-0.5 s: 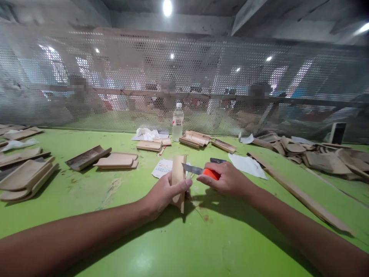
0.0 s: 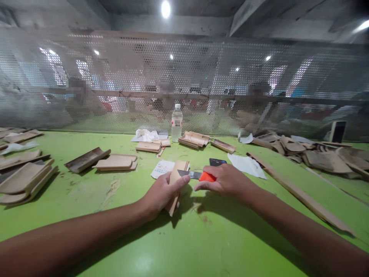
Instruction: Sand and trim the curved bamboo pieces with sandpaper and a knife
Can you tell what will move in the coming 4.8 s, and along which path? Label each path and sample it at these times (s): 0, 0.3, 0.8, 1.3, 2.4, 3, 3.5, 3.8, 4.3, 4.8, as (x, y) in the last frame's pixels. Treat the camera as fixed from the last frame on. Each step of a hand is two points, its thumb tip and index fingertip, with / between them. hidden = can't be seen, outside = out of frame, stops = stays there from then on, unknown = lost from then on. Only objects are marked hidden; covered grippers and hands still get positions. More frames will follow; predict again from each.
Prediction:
curved bamboo piece: (177, 187) (178, 187) (177, 188) (179, 188) (179, 193) (179, 200) (180, 198) (182, 200) (180, 196) (183, 200)
orange-handled knife: (202, 176) (203, 178) (201, 177) (210, 166) (203, 180) (210, 160) (207, 176) (216, 161) (205, 181) (214, 159)
left hand: (191, 176)/(187, 182) (194, 179)/(188, 178) (191, 176)/(188, 181) (192, 178)/(185, 185) (195, 183)/(190, 189) (196, 188)/(190, 193) (196, 187)/(191, 189) (200, 190)/(193, 193) (196, 186)/(190, 186) (199, 193)/(190, 190)
right hand: (192, 184)/(208, 184) (192, 185)/(210, 187) (190, 184)/(208, 187) (202, 169)/(215, 175) (206, 182)/(212, 188) (214, 162)/(218, 170) (209, 182)/(212, 186) (217, 165)/(221, 173) (208, 184)/(213, 189) (217, 161)/(222, 170)

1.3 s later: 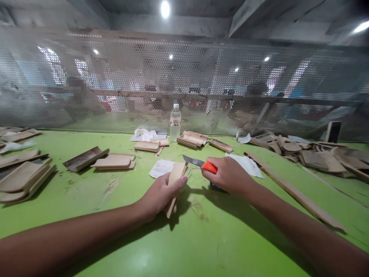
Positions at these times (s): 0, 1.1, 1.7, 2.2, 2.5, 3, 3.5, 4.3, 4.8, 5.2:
curved bamboo piece: (175, 187) (175, 192) (175, 198) (176, 197) (178, 199) (177, 194) (179, 199) (177, 194) (180, 199) (178, 196)
orange-handled knife: (206, 165) (200, 180) (206, 160) (203, 175) (213, 160) (201, 180) (210, 159) (202, 178) (208, 165) (204, 174)
left hand: (188, 177)/(182, 184) (191, 182)/(186, 187) (192, 186)/(187, 192) (192, 186)/(187, 188) (195, 189)/(189, 192) (192, 185)/(187, 185) (194, 191)/(187, 189) (194, 189)/(189, 188) (194, 187)/(188, 187) (182, 180)/(183, 180)
right hand: (198, 168)/(211, 174) (202, 181)/(208, 187) (210, 161)/(215, 169) (205, 181)/(209, 185) (213, 164)/(217, 172) (205, 183)/(209, 188) (213, 161)/(218, 169) (208, 176)/(209, 179) (207, 168)/(214, 175) (205, 177)/(209, 183)

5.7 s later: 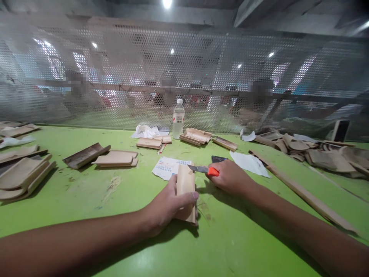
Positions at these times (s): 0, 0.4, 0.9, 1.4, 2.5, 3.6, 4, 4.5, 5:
curved bamboo piece: (186, 194) (181, 185) (182, 180) (183, 180) (182, 181) (181, 183) (181, 184) (178, 179) (183, 183)
orange-handled knife: (210, 171) (210, 170) (205, 180) (202, 182) (208, 171) (207, 169) (202, 178) (196, 173) (210, 164)
left hand: (200, 193)/(188, 177) (192, 187)/(185, 166) (199, 188)/(185, 166) (199, 186)/(188, 177) (198, 180)/(188, 177) (197, 179)/(188, 178) (199, 180)/(189, 181) (194, 175)/(187, 182) (199, 182)/(189, 179)
right hand: (211, 175)/(215, 181) (212, 175)/(216, 180) (208, 184)/(213, 189) (206, 186)/(211, 192) (212, 174)/(217, 181) (209, 172)/(213, 180) (206, 181)/(210, 186) (204, 175)/(203, 178) (211, 167)/(214, 174)

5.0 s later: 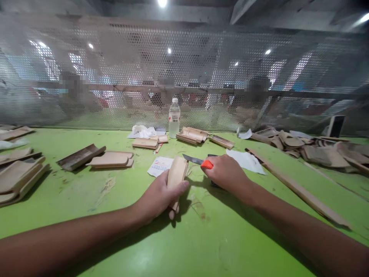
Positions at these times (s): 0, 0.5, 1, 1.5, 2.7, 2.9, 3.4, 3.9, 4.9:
curved bamboo piece: (176, 182) (175, 183) (175, 184) (176, 184) (175, 183) (174, 179) (172, 178) (162, 173) (160, 178)
orange-handled knife: (204, 163) (198, 175) (199, 175) (200, 175) (204, 165) (198, 167) (193, 184) (183, 181) (183, 176)
left hand: (192, 181)/(183, 179) (191, 180)/(183, 179) (188, 174)/(183, 183) (190, 176)/(184, 181) (188, 174)/(181, 181) (190, 177)/(181, 179) (189, 190)/(178, 176) (181, 186)/(171, 169) (177, 185)/(167, 173)
right hand: (205, 166)/(209, 173) (200, 178)/(204, 183) (203, 176)/(208, 183) (202, 180)/(209, 187) (205, 167)/(209, 173) (196, 171)/(202, 176) (195, 190)/(199, 193) (187, 185)/(192, 190) (186, 179)/(190, 182)

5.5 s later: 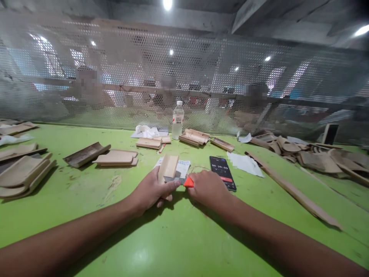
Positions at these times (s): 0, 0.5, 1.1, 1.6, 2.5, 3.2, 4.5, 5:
curved bamboo piece: (167, 178) (167, 178) (164, 182) (165, 183) (164, 186) (165, 185) (164, 188) (166, 192)
orange-handled knife: (186, 182) (192, 168) (186, 181) (186, 184) (190, 177) (187, 180) (187, 179) (198, 157)
left hand: (184, 180)/(175, 176) (184, 178)/(175, 172) (181, 185)/(179, 177) (183, 184)/(177, 178) (179, 177)/(174, 182) (183, 181)/(174, 181) (180, 177)/(172, 188) (181, 176)/(173, 185)
right hand: (192, 183)/(193, 187) (196, 172)/(198, 177) (191, 183)/(195, 189) (192, 186)/(194, 191) (195, 179)/(198, 186) (194, 182)/(195, 186) (193, 179)/(195, 185) (200, 164)/(202, 170)

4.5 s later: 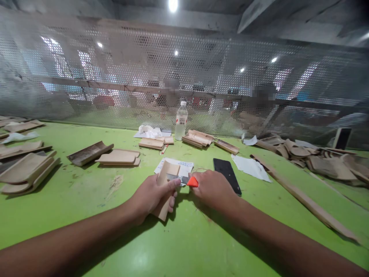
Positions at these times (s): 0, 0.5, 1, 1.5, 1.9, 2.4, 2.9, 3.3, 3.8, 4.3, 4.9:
orange-handled knife: (190, 181) (201, 158) (190, 176) (190, 177) (191, 176) (186, 189) (185, 188) (184, 187) (190, 181) (186, 191) (184, 192)
left hand: (183, 180)/(174, 190) (184, 178)/(175, 187) (185, 182)/(177, 187) (169, 170)/(179, 193) (174, 183)/(178, 182) (189, 197)/(182, 193) (190, 193)/(178, 204) (185, 182)/(179, 201) (188, 185)/(180, 198) (180, 209)/(181, 204) (191, 205)/(179, 203)
right hand: (195, 182)/(197, 188) (203, 166)/(205, 172) (184, 178)/(193, 186) (191, 183)/(195, 189) (189, 181)/(194, 189) (187, 194)/(191, 197) (188, 191)/(191, 193) (190, 185)/(191, 187) (191, 185)/(195, 189) (190, 196)/(192, 202) (186, 198)/(190, 202)

